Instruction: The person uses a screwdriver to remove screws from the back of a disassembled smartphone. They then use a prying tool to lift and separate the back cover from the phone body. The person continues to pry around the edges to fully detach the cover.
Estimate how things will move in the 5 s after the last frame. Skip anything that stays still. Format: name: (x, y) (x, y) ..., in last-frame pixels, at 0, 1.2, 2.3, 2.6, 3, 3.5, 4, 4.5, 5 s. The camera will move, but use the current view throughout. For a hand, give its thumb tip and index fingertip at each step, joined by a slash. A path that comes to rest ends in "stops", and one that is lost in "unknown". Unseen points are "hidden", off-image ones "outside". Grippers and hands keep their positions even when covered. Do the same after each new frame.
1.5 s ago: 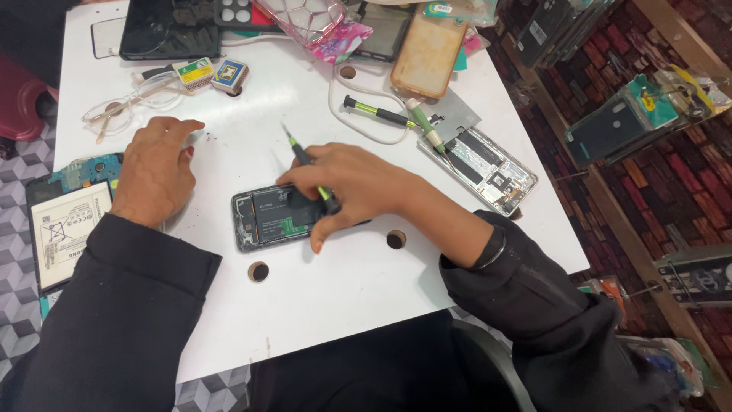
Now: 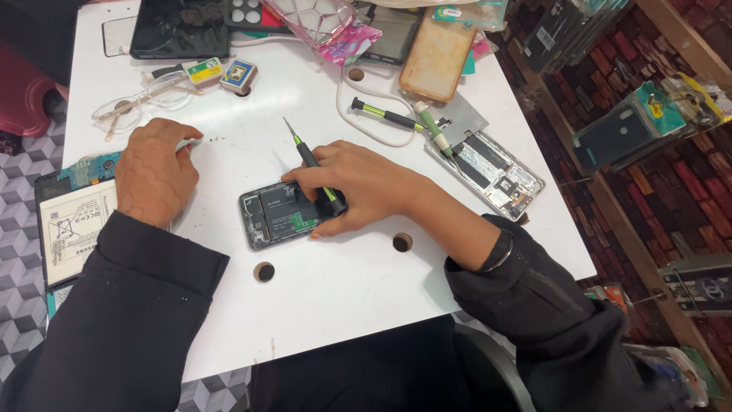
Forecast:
black smartphone with exposed back: (304, 208) (312, 188) (309, 191) (309, 191) (309, 191) (311, 185) (309, 187) (298, 184) (319, 193)
green and black precision screwdriver: (313, 167) (323, 149) (331, 141) (326, 131) (335, 121) (353, 106) (366, 101) (362, 101) (331, 114)
left hand: (185, 148)/(198, 139) (197, 142)/(191, 142) (283, 167)/(290, 173) (284, 168)/(292, 169) (284, 168)/(298, 153) (297, 229)/(278, 149) (293, 235)/(266, 149) (306, 200)/(270, 153) (331, 247)/(348, 221)
right hand: (319, 238)/(297, 194) (323, 221)/(321, 186) (300, 171)/(288, 158) (302, 162)/(311, 162) (318, 154)/(309, 139) (313, 133)/(326, 122) (327, 126)/(343, 109) (358, 144)/(345, 116) (312, 154)/(315, 139)

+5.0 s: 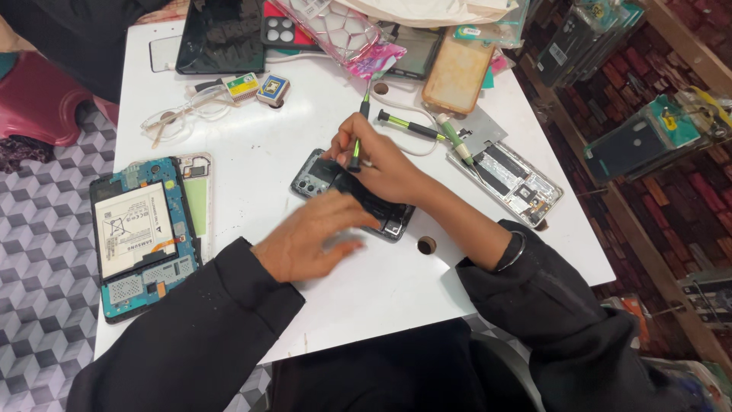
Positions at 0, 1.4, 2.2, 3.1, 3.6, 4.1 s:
green and black precision screwdriver: (361, 124) (375, 124) (368, 128) (358, 141) (356, 154) (357, 150)
left hand: (360, 248)/(378, 222) (337, 235)/(321, 172) (336, 230)/(312, 150) (315, 238)/(307, 159) stops
right hand: (342, 160)/(346, 146) (343, 160)/(365, 148) (340, 171)/(356, 154) (330, 180)/(343, 162) (330, 190)/(341, 173) (335, 189)/(346, 172)

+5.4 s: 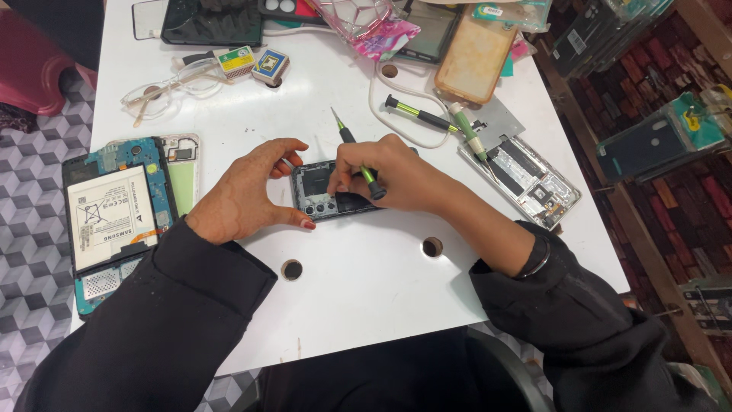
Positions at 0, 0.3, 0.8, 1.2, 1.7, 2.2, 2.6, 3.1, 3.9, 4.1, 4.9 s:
green and black precision screwdriver: (356, 154) (354, 157) (355, 149) (355, 151) (353, 152) (344, 165) (349, 159) (349, 160) (350, 154) (351, 153) (356, 144)
left hand: (313, 231)/(304, 149) (311, 232)/(303, 149) (311, 238)/(319, 201) (311, 236)/(323, 200) (311, 235)/(322, 199) (312, 234)/(304, 185) (311, 232)/(303, 183) (312, 233)/(303, 185) (313, 235)/(325, 204) (314, 235)/(327, 204) (330, 235)/(324, 205)
right hand: (349, 189)/(352, 182) (354, 192)/(351, 187) (348, 188)/(349, 180) (348, 187)/(347, 179) (348, 191)/(347, 184) (354, 204)/(333, 194) (357, 200)/(335, 191) (354, 192)/(344, 194) (354, 186)/(345, 187) (355, 185)/(344, 186) (354, 183)/(348, 176)

